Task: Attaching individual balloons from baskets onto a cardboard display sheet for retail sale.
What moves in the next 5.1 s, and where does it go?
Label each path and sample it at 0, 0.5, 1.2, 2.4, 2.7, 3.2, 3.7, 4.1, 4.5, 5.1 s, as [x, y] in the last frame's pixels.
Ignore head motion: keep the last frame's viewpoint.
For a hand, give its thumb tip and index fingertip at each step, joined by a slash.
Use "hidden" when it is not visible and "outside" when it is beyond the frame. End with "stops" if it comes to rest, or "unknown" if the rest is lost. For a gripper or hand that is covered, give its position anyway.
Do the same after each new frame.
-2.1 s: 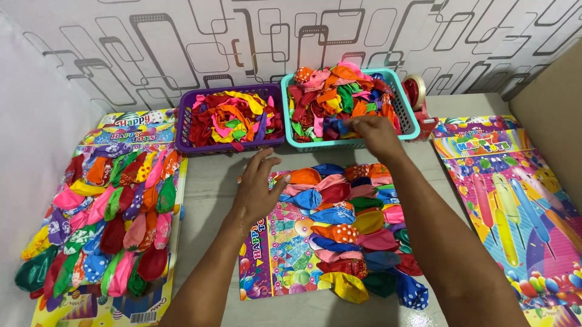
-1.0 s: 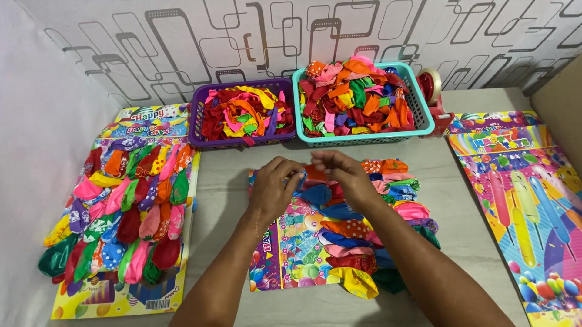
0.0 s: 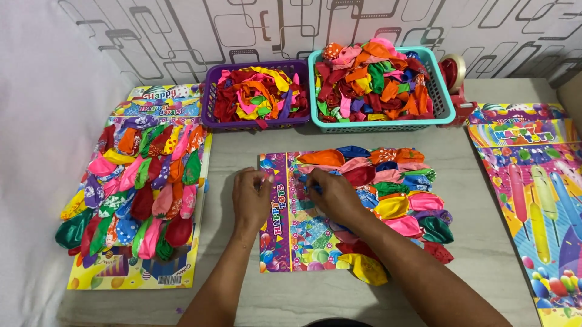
blue balloon: [311, 188] hidden hidden hidden hidden hidden [312, 177] [324, 178] [329, 175] [331, 177]
left hand: [269, 176]/[264, 175] [278, 192]/[280, 176] [279, 193]/[284, 176] [278, 194]/[284, 176] [281, 194]/[287, 177] [281, 194]/[287, 175] [277, 194]/[282, 174] [276, 186]/[270, 175] [280, 190]/[271, 172] [314, 197]/[303, 168]
right hand: [309, 191]/[308, 186] [303, 197]/[301, 192] [303, 189]/[302, 188] [307, 193]/[305, 190] [306, 190]/[306, 188] [308, 191]/[307, 188] [305, 197]/[302, 189] [333, 192]/[333, 172] [336, 191]/[336, 167] [337, 190]/[335, 171]

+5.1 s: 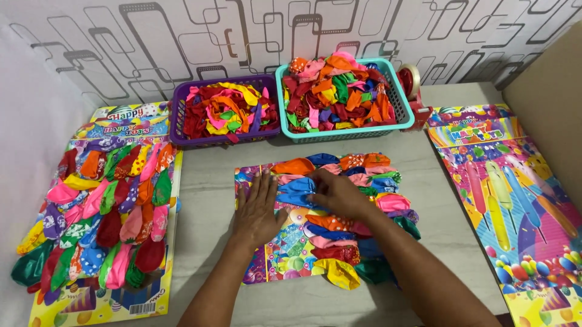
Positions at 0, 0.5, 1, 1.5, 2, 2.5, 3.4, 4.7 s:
orange balloon: hidden [365, 117] [365, 120] [303, 171] [289, 174] [298, 200] stops
left hand: [288, 207]/[276, 179] [272, 205]/[269, 182] [263, 199]/[265, 179] [293, 187]/[294, 171] [287, 181]/[289, 175] [281, 182]/[285, 181] [276, 200]/[278, 197] [275, 204]/[271, 194]
right hand: [311, 199]/[308, 180] [371, 122]/[366, 113] [383, 129]/[367, 108] [324, 176]/[306, 159] [314, 190]/[293, 171] [292, 204]/[290, 181] [287, 203]/[291, 199] [283, 204]/[280, 199]

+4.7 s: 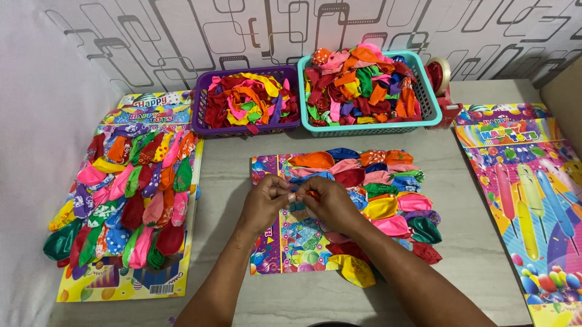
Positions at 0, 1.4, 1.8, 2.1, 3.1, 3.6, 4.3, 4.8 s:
orange balloon: [311, 193] hidden [300, 203] [301, 202] [302, 198] [325, 198] stops
left hand: [291, 197]/[288, 187] [270, 204]/[272, 181] [271, 205]/[275, 182] [271, 204]/[277, 182] [266, 203]/[270, 185] [265, 198]/[262, 184] [270, 196]/[253, 175] [313, 208]/[295, 175]
right hand: [300, 198]/[297, 193] [296, 202]/[293, 200] [297, 209]/[294, 202] [297, 204]/[296, 202] [317, 196]/[313, 188] [423, 178]/[423, 173] [417, 175]/[423, 167] [362, 193]/[367, 165]

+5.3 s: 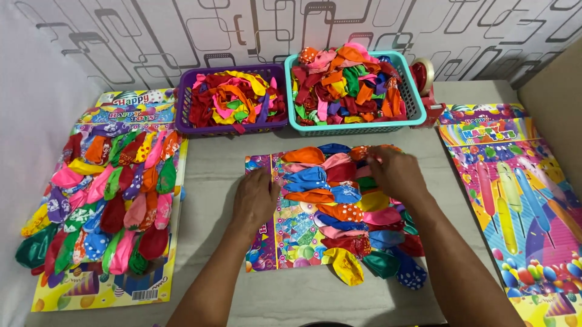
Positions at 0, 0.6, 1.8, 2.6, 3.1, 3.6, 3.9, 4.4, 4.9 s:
light green patterned balloon: hidden [314, 118] [316, 181] [322, 197] [338, 199] [324, 218] [328, 219] [325, 221] hidden
left hand: [277, 186]/[271, 177] [277, 179]/[272, 167] [310, 181]/[310, 176] [306, 217]/[311, 218] [269, 189]/[262, 189] [259, 192]/[244, 187] [267, 207]/[255, 193] [271, 217]/[259, 192] [270, 218]/[263, 189]
right hand: [370, 162]/[368, 153] [314, 124]/[317, 127] [335, 182]/[329, 177] [337, 171]/[332, 167] [333, 171]/[326, 176] [318, 192]/[309, 185] [332, 193]/[327, 190] [330, 211]/[331, 211] [302, 208]/[298, 204]

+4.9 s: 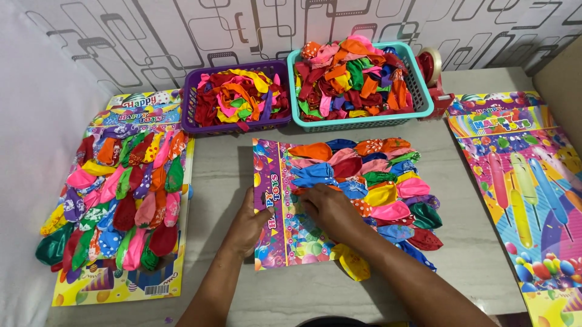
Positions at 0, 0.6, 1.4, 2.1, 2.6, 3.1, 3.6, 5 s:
light green patterned balloon: hidden hidden hidden [295, 218] [294, 220] [291, 215] [288, 211] [309, 205]
left hand: [274, 214]/[266, 186] [274, 216]/[268, 188] [273, 218]/[270, 189] [273, 218]/[271, 187] [274, 217]/[271, 187] [271, 217]/[270, 187] [267, 213]/[270, 190] [299, 208]/[296, 183]
right hand: [305, 203]/[301, 200] [295, 203]/[295, 202] [296, 204]/[295, 204] [295, 209]/[293, 208] [296, 207]/[296, 206] [293, 203]/[294, 203] [294, 210]/[291, 200] [325, 199]/[325, 194]

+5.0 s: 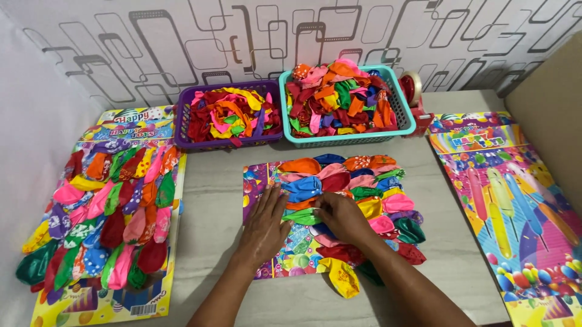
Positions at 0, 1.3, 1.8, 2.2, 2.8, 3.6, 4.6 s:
light green patterned balloon: [303, 216] [289, 216] stops
dark red balloon: hidden [345, 120] [360, 127] [329, 190] [293, 227] hidden hidden
left hand: [291, 222]/[287, 197] [276, 198]/[273, 181] [274, 196]/[272, 183] [270, 206]/[270, 192] [290, 234]/[292, 215] [268, 222]/[262, 214] [255, 233]/[251, 207]
right hand: [316, 212]/[316, 208] [348, 126]/[341, 124] [388, 127]/[389, 128] [326, 201]/[328, 185] [294, 226]/[291, 224] [287, 226]/[286, 222] [285, 232]/[282, 229]

